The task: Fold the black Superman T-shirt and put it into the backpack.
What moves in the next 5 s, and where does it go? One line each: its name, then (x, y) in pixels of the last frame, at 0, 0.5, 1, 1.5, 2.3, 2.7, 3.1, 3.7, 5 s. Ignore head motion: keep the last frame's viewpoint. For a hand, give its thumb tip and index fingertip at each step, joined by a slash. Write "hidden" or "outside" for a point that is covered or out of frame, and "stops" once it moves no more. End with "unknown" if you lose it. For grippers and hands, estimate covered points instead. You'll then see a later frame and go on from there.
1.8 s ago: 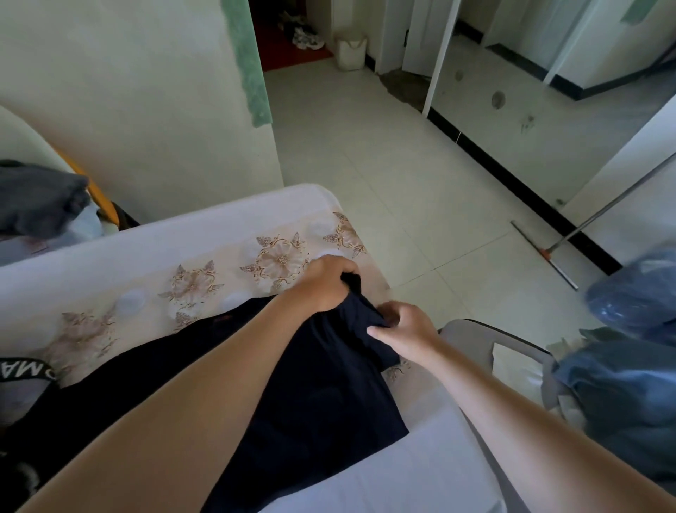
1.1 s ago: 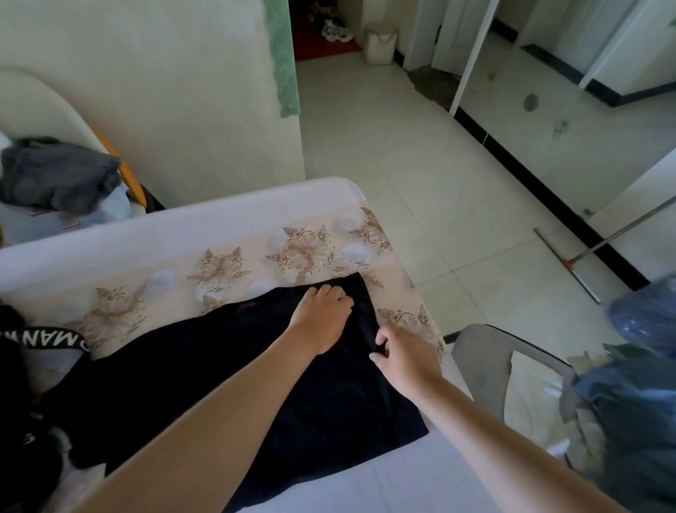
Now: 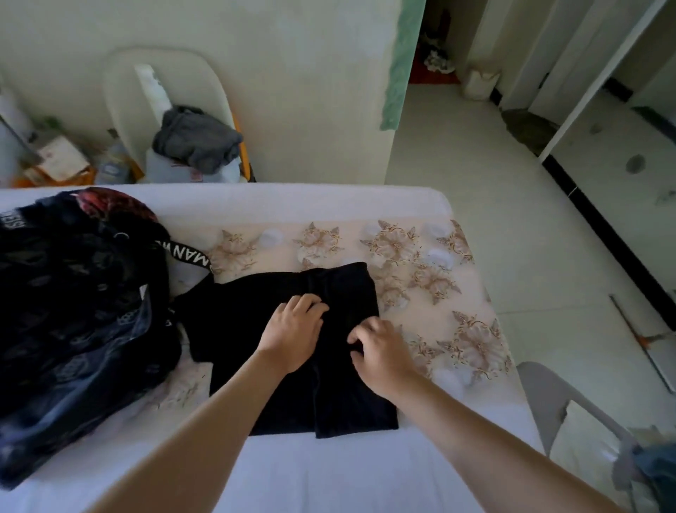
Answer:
black T-shirt: (296, 354) (296, 375) (299, 417) (298, 394) (305, 406) (312, 405) (311, 412) (368, 413) (369, 408)
left hand: (321, 322)/(328, 304) (328, 398)/(309, 353) (234, 413)/(231, 384) (215, 377)/(214, 378) (231, 390)/(224, 395) (226, 388)/(222, 384) (231, 394)/(222, 400) (366, 404)/(370, 404) (346, 412)/(350, 398)
right hand: (352, 351)/(350, 338) (349, 396)/(354, 359) (296, 385)/(289, 381) (212, 328)/(193, 305) (284, 331)/(267, 342) (247, 331)/(223, 331) (268, 313)/(262, 323) (408, 369)/(389, 337) (394, 386)/(393, 372)

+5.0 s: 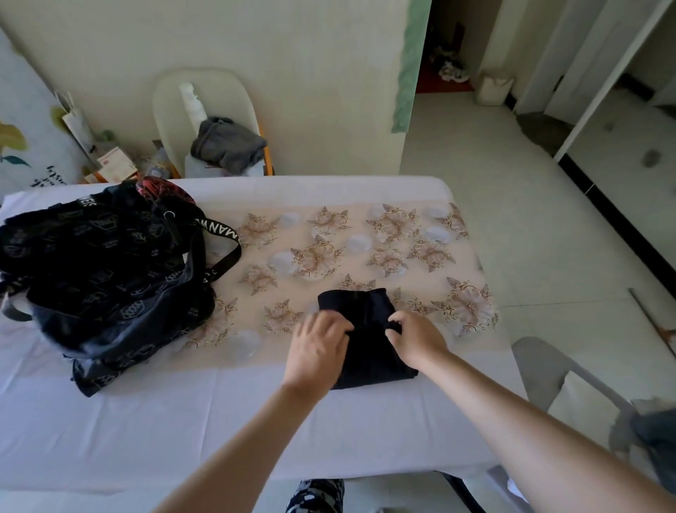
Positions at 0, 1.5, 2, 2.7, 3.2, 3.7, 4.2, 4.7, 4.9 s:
black T-shirt: (367, 341) (369, 308) (365, 314) (313, 307) (99, 281) (124, 290) (126, 275) (117, 267) (118, 268)
black patterned backpack: (114, 280) (114, 280) (114, 280) (114, 280) (114, 280) (112, 280) (102, 267) (104, 272) (115, 270)
left hand: (346, 336)/(349, 327) (363, 321)/(362, 289) (354, 300)/(333, 302) (304, 320)/(312, 287) (93, 287)/(92, 257) (72, 249)/(77, 214) (25, 160)/(29, 168) (67, 201)/(97, 188) (93, 200)/(101, 200)
right hand: (389, 327)/(390, 318) (367, 307)/(372, 285) (376, 314)/(381, 289) (318, 323)/(327, 314) (97, 290)/(105, 265) (107, 269)/(131, 251) (120, 247)/(138, 245) (116, 252)/(132, 242) (98, 293)/(120, 256)

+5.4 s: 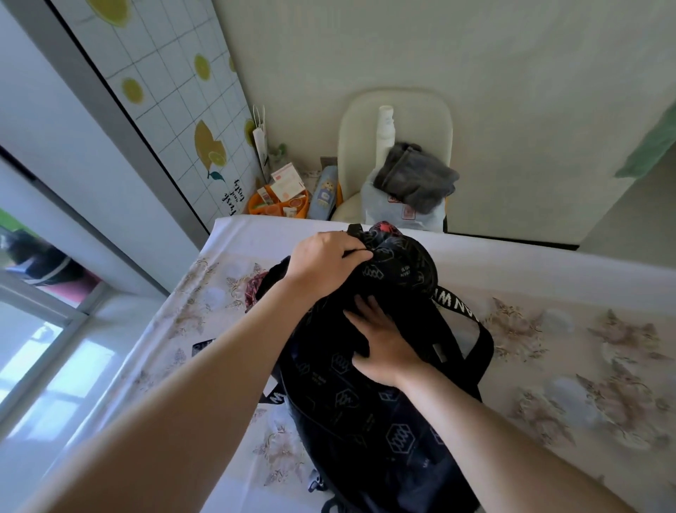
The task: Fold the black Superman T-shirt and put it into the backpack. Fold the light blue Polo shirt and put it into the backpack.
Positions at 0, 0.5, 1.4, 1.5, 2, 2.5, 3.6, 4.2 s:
black T-shirt: (364, 328) (346, 312) hidden hidden hidden hidden hidden hidden
black patterned backpack: (370, 365) (362, 354) (352, 384) stops
left hand: (370, 247)/(368, 249) (364, 248)/(366, 253) (606, 422)/(595, 389) outside outside unknown
right hand: (353, 350)/(345, 307) (332, 333)/(336, 292) (627, 467)/(602, 429) outside unknown

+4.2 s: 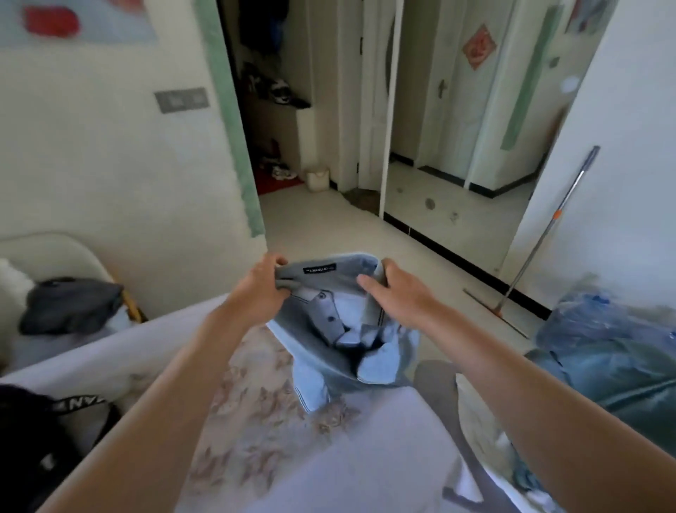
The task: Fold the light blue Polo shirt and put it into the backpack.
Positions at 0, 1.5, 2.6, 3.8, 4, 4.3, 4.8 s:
light blue polo shirt: (338, 328) (226, 385) (189, 385) (191, 470) (189, 470) (202, 475) (223, 439)
left hand: (283, 286)/(285, 268) (221, 439)/(220, 428) (111, 442)/(124, 435) outside/(194, 489) outside/(215, 498) outside (206, 407)/(204, 397)
right hand: (359, 276)/(374, 282) (247, 358)/(228, 360) (265, 405)/(263, 408) (287, 462)/(288, 449) (278, 486)/(251, 449) (305, 482)/(313, 487) (261, 390)/(250, 376)

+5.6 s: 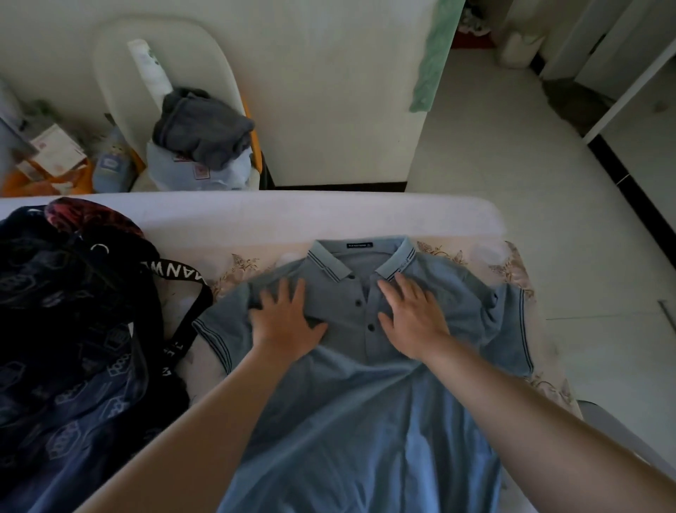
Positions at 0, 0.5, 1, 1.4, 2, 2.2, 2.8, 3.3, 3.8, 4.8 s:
light blue polo shirt: (364, 391) (363, 369) (366, 377) (358, 406) (351, 460) (354, 453) (345, 423) (353, 365) (355, 443) (349, 427)
left hand: (324, 319)/(299, 278) (329, 278)/(322, 249) (260, 341)/(233, 315) (286, 420)/(294, 391) outside outside (261, 343)/(254, 309) (285, 443)/(288, 417) (295, 437)/(320, 435) (225, 317)/(234, 288)
right hand: (380, 311)/(384, 279) (382, 289)/(394, 260) (322, 344)/(326, 303) (333, 416)/(336, 371) outside outside (441, 371)/(462, 314) (442, 443)/(413, 396) (433, 428)/(404, 410) (387, 362)/(376, 327)

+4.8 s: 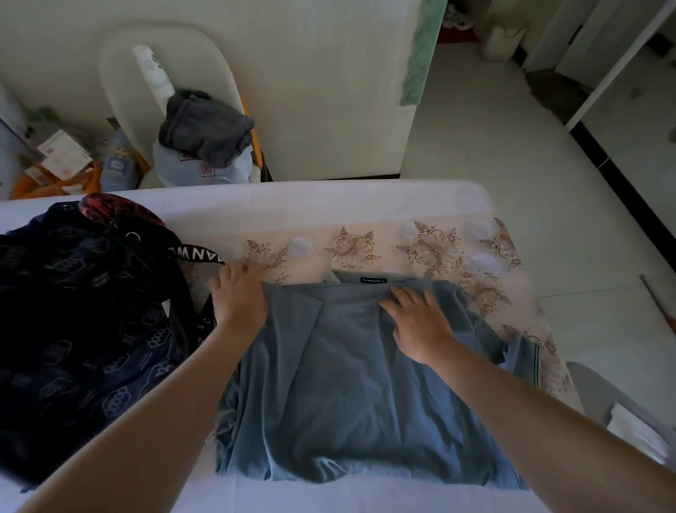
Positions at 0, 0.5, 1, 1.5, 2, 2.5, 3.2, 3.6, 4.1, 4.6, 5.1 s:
light blue polo shirt: (364, 381) (361, 380) (366, 374) (370, 373) (368, 377) (361, 365) (362, 383) (359, 410) (362, 401) (365, 398) (373, 394)
left hand: (249, 292)/(255, 267) (269, 295)/(272, 288) (287, 323)/(287, 303) (255, 369)/(250, 372) (259, 308)/(269, 281) (248, 279)/(254, 265) (232, 461)/(224, 458) (201, 495)/(201, 483) (307, 475)/(315, 447) (417, 490)/(417, 424) (461, 459)/(460, 389)
right hand: (394, 326)/(383, 297) (402, 290)/(403, 292) (374, 325)/(367, 298) (339, 400)/(338, 353) (365, 317)/(362, 295) (402, 287)/(400, 274) (352, 484)/(342, 446) (374, 497)/(353, 486) (481, 456)/(500, 435) (534, 458)/(535, 449) (503, 372)/(505, 340)

